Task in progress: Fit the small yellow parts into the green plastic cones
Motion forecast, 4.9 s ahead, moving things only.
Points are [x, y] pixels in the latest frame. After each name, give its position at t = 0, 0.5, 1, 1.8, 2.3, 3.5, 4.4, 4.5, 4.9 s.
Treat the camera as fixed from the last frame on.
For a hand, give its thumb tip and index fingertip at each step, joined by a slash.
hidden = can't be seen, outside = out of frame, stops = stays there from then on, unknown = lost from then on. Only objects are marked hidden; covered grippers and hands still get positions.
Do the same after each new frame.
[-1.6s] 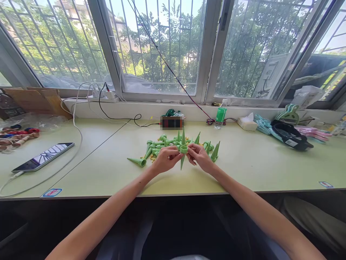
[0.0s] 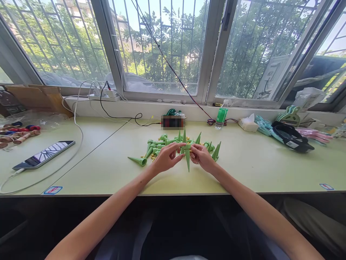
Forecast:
left hand: [183, 155]/[186, 145] [184, 156]/[185, 148] [185, 156]/[177, 155] [185, 155]/[173, 161] [181, 152]/[185, 148] [183, 155]/[188, 146] stops

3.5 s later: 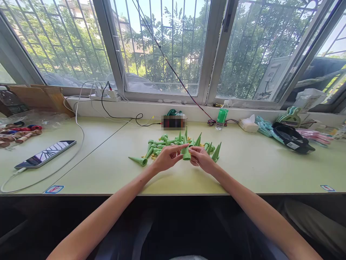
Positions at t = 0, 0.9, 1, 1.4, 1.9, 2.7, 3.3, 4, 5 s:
left hand: [183, 155]/[189, 146] [183, 155]/[189, 147] [183, 155]/[188, 147] [184, 156]/[188, 147] [184, 156]/[187, 151] [188, 160]/[176, 163] [186, 156]/[177, 164] [185, 154]/[186, 149] [186, 152]/[178, 157]

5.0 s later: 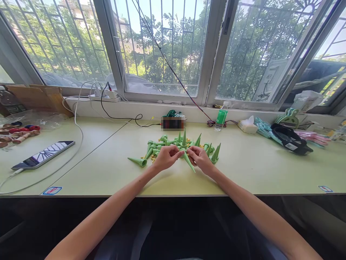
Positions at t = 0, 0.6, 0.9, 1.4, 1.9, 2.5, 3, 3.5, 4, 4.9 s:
green plastic cone with small yellow part: [188, 160] [187, 156] [187, 156] [185, 153] [183, 155] [183, 153] [185, 155] [185, 157] [182, 155] [183, 160]
left hand: [186, 153]/[178, 158] [185, 153]/[178, 162] [185, 152]/[179, 163] [185, 155]/[182, 152] [186, 154]/[176, 164] [184, 157]/[182, 154] [186, 163]/[186, 150] [187, 163]/[179, 159] [186, 157]/[173, 162] [185, 152]/[177, 165]

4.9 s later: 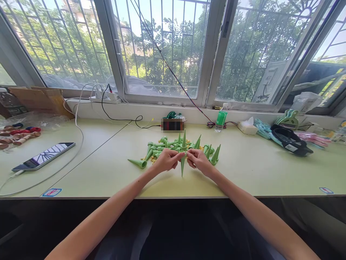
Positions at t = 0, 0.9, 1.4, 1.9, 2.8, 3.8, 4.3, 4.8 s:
left hand: [185, 154]/[178, 166] [185, 159]/[184, 156] [187, 163]/[188, 152] [187, 167]/[187, 155] [186, 160]/[172, 166] [183, 166]/[189, 154] [186, 170]/[187, 154] [187, 168]/[182, 160]

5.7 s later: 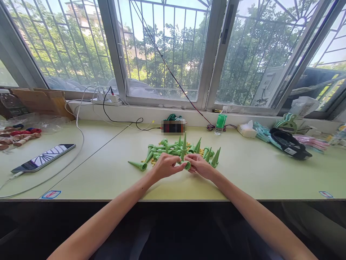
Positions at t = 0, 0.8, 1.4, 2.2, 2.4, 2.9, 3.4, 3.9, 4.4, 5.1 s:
left hand: [185, 163]/[177, 167] [187, 166]/[180, 163] [186, 160]/[172, 167] [183, 159]/[187, 151] [183, 162]/[189, 151] [182, 164]/[188, 153] [187, 168]/[187, 156] [187, 171]/[185, 161] [188, 175]/[186, 160] [188, 170]/[176, 167]
right hand: [185, 158]/[187, 164] [186, 156]/[188, 161] [185, 156]/[188, 162] [189, 151]/[193, 157] [189, 152]/[194, 157] [188, 154]/[194, 159] [187, 155]/[192, 159] [185, 157]/[190, 161] [185, 159]/[189, 163] [183, 159]/[188, 166]

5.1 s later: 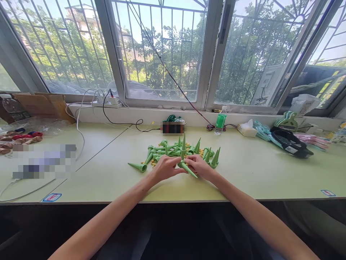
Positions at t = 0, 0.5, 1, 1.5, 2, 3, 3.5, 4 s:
green plastic cone with small yellow part: [186, 168] [184, 165] [184, 165] [184, 160] [185, 161] [184, 161] [184, 160] [186, 153]
left hand: [188, 171]/[176, 168] [188, 168]/[174, 167] [187, 162]/[176, 170] [185, 166]/[183, 158] [186, 171]/[188, 156] [186, 165]/[173, 168] [183, 163]/[180, 164] [183, 158]/[185, 149]
right hand: [183, 159]/[188, 167] [183, 159]/[188, 165] [184, 159]/[187, 165] [186, 155]/[190, 161] [186, 156]/[190, 161] [184, 157]/[186, 163] [186, 155]/[188, 161] [187, 147]/[190, 153]

